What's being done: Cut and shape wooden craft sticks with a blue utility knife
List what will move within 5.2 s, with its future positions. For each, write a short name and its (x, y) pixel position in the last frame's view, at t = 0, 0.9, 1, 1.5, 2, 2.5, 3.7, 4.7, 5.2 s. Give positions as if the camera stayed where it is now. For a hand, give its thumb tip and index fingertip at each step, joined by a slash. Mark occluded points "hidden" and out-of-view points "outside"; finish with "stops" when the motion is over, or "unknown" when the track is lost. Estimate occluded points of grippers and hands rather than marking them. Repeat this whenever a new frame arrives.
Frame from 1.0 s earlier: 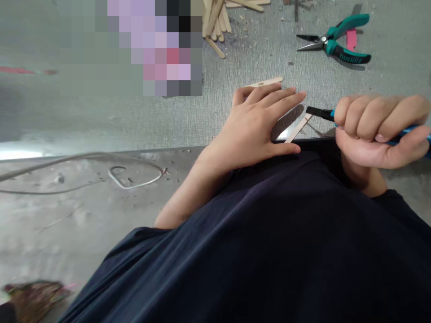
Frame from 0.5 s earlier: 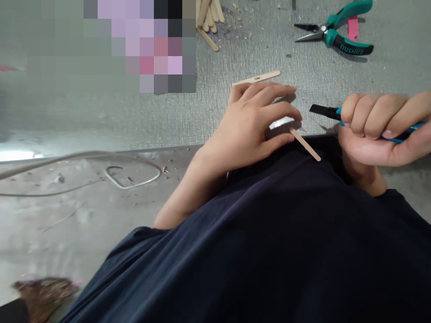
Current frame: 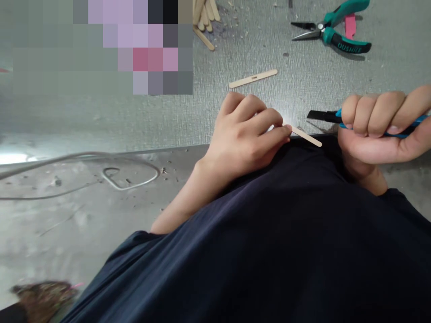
blue utility knife: (372, 123) (362, 139) (362, 138) (359, 141) (359, 140) (360, 139) (358, 141) (364, 148) (364, 150)
left hand: (289, 138)/(287, 131) (289, 138)/(291, 122) (287, 137)/(291, 118) (294, 139)/(292, 109) (287, 135)/(290, 114) (289, 137)/(289, 113) (279, 127)/(286, 117) stops
right hand: outside/(398, 128) (414, 147)/(376, 158) (412, 147)/(376, 160) outside/(373, 164) (430, 146)/(372, 162) (415, 138)/(376, 155) (428, 134)/(375, 156) (391, 160)/(374, 171) unknown

